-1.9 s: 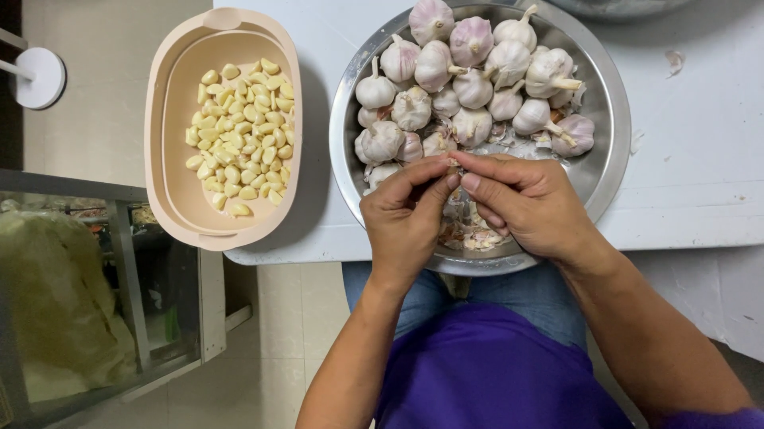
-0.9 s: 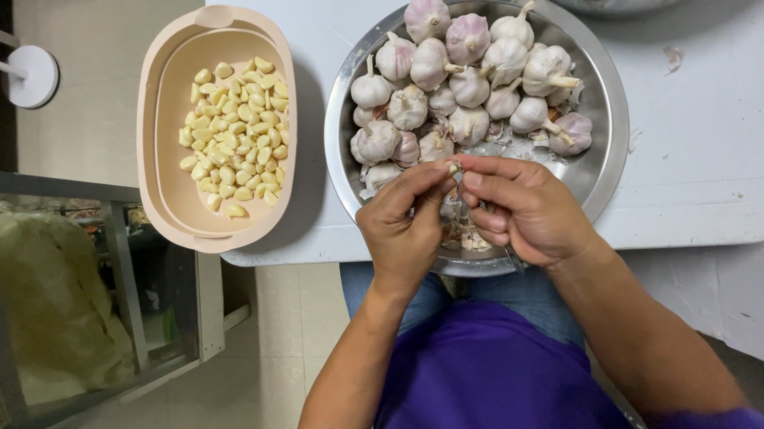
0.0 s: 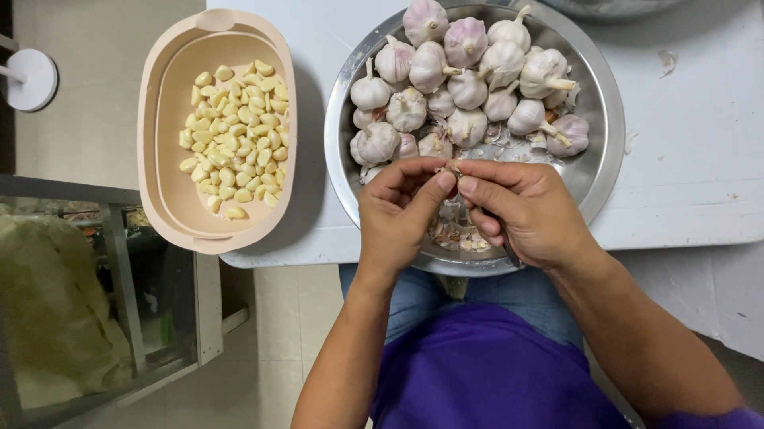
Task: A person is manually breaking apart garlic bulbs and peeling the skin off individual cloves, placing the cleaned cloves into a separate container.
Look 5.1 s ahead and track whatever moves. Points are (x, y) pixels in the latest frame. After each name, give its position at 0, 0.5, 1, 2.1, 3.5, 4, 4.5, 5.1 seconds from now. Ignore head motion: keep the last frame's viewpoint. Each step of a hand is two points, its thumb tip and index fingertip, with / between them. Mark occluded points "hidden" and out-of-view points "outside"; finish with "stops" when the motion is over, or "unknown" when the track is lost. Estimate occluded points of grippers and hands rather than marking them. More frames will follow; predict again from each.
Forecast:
small metal knife: (499, 232) hidden hidden hidden hidden hidden (540, 204) hidden
left hand: (450, 178)/(443, 158) (449, 180)/(438, 155) (459, 199)/(445, 167) (449, 189)/(433, 161) (450, 186)/(422, 158) (450, 187)/(427, 170) (439, 187)/(436, 173) (430, 169)/(436, 160)
right hand: (465, 182)/(454, 161) (463, 188)/(456, 165) (502, 159)/(494, 132) (472, 203)/(458, 175) (474, 201)/(461, 172) (470, 195)/(458, 172) (510, 156)/(501, 129) (473, 173)/(463, 136)

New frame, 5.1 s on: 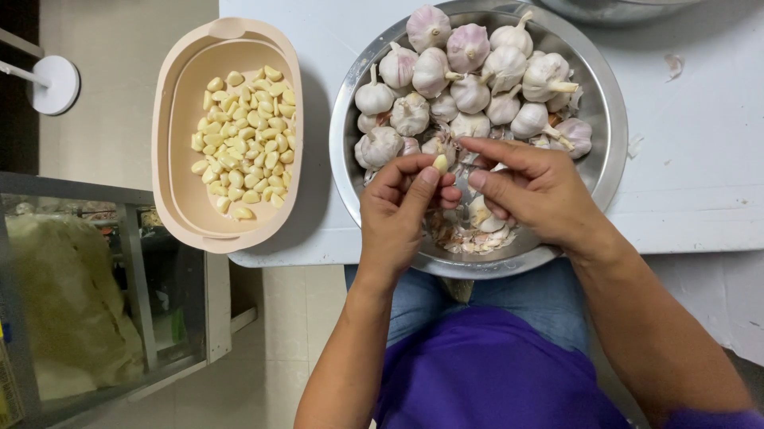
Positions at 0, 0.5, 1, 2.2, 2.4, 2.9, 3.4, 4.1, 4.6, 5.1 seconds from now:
small metal knife: hidden hidden hidden (534, 187) (553, 154) (548, 158) hidden hidden (495, 226) hidden
garlic clove: hidden hidden hidden hidden hidden hidden (471, 177) (457, 164) (459, 169) (455, 176)
left hand: (431, 171)/(437, 162) (444, 177)/(444, 159) (444, 176)/(444, 153) (271, 173)/(269, 153) (407, 201)/(424, 178) (423, 218)/(433, 222) (465, 182)/(475, 166) (455, 173)/(447, 160) (451, 175)/(455, 173) (451, 179)/(441, 165)
right hand: (473, 175)/(464, 138) (469, 179)/(456, 147) (469, 181)/(453, 158) (513, 132)/(506, 101) (541, 117)/(532, 84) (532, 134)/(524, 107) (494, 179)/(481, 153) (475, 176)/(460, 152) (476, 175)/(459, 151) (470, 186)/(458, 162)

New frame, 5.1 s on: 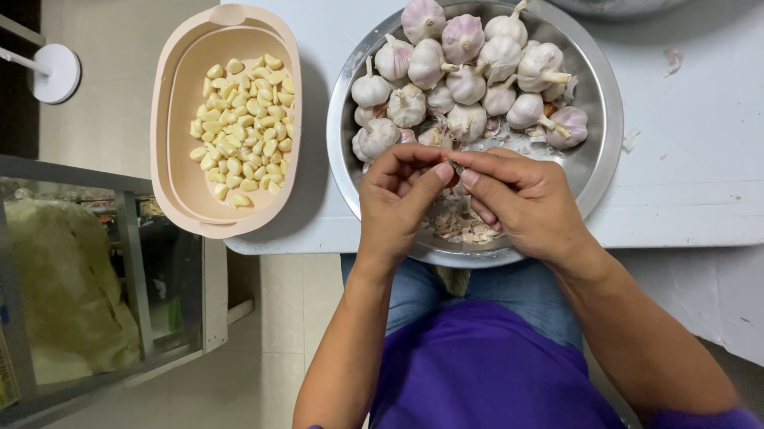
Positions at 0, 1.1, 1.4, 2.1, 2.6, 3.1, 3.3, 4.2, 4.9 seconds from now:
left hand: (448, 167)/(438, 154) (446, 172)/(435, 149) (443, 174)/(430, 155) (448, 173)/(434, 158) (452, 176)/(438, 155) (458, 181)/(441, 156) (459, 182)/(444, 154) (463, 183)/(415, 145) (453, 181)/(416, 155)
right hand: (466, 174)/(455, 151) (478, 182)/(468, 147) (472, 183)/(458, 154) (469, 182)/(455, 154) (470, 179)/(457, 157) (475, 171)/(464, 148) (492, 156)/(481, 134) (474, 189)/(462, 162) (469, 195)/(459, 165)

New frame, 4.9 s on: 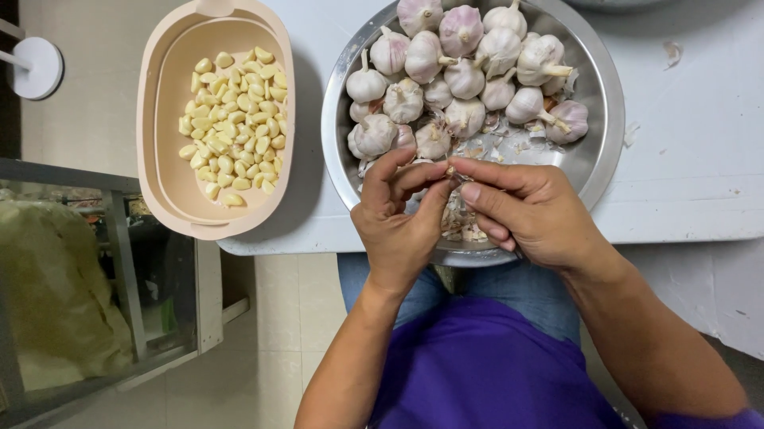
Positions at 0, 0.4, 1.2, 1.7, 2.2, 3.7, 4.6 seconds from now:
left hand: (453, 179)/(415, 152) (451, 178)/(418, 154) (455, 180)/(417, 144) (463, 176)/(447, 155) (466, 172)/(456, 163) (458, 177)/(444, 162) (462, 180)/(452, 170)
right hand: (469, 193)/(458, 162) (471, 189)/(460, 161) (472, 181)/(464, 155) (495, 172)/(484, 143) (478, 187)/(468, 157) (482, 191)/(472, 160) (478, 183)/(472, 158)

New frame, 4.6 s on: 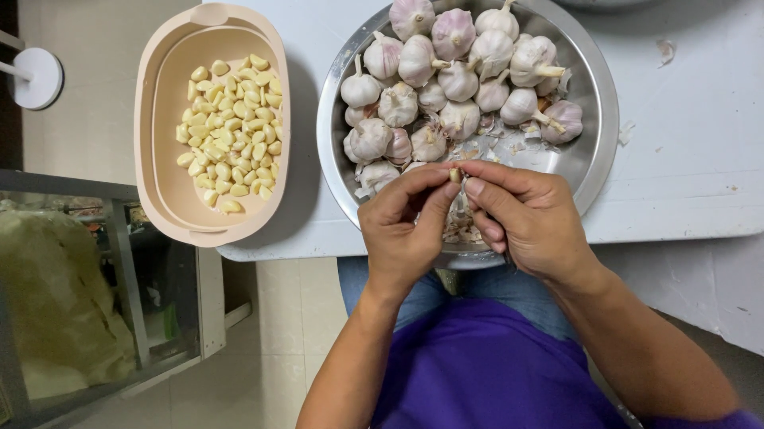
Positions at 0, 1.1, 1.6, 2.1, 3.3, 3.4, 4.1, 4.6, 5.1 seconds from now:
small metal knife: (489, 224) (489, 227) (506, 215) (498, 222) (498, 222) (498, 222) hidden hidden hidden
left hand: (455, 184)/(444, 175) (452, 185)/(427, 166) (443, 182)/(422, 163) (453, 186)/(427, 175) (455, 181)/(449, 175) (461, 187)/(451, 175) (445, 184)/(443, 170) stops
right hand: (471, 186)/(465, 161) (470, 184)/(464, 159) (489, 170)/(483, 146) (479, 195)/(468, 166) (478, 192)/(466, 170) (479, 191)/(467, 169) (499, 174)/(487, 149) (471, 196)/(459, 166) (485, 189)/(473, 155)

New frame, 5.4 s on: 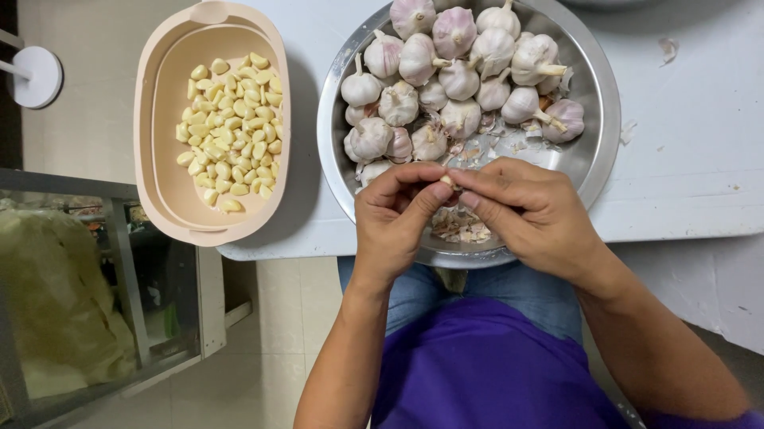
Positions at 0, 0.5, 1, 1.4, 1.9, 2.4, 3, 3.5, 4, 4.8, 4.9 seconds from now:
small metal knife: hidden hidden hidden hidden (524, 204) (527, 204) (539, 180) (579, 144) (646, 123) (603, 136) (608, 137)
garlic clove: (446, 181) (447, 180) (449, 179) (453, 188) (451, 184) (418, 171) hidden hidden hidden hidden hidden
small white garlic bulb: (481, 200) (481, 200) (481, 200) (481, 200) (481, 200) (481, 200) (481, 200) (487, 199) (412, 183) hidden hidden
left hand: (446, 186)/(440, 172) (443, 184)/(441, 168) (443, 185)/(439, 170) (450, 189)/(446, 174) (455, 194)/(447, 179) (421, 178)/(408, 156) (310, 175)/(312, 144) (469, 214)/(484, 187) (415, 188)/(426, 149) (529, 128)/(549, 109) (524, 135)/(535, 122)
right hand: (466, 192)/(451, 165) (484, 187)/(467, 161) (472, 203)/(459, 168) (480, 183)/(468, 158) (494, 162)/(480, 130) (499, 161)/(485, 136) (513, 142)/(498, 121) (590, 93)/(573, 77) (672, 61)/(660, 43) (623, 89)/(608, 68) (626, 89)/(611, 68)

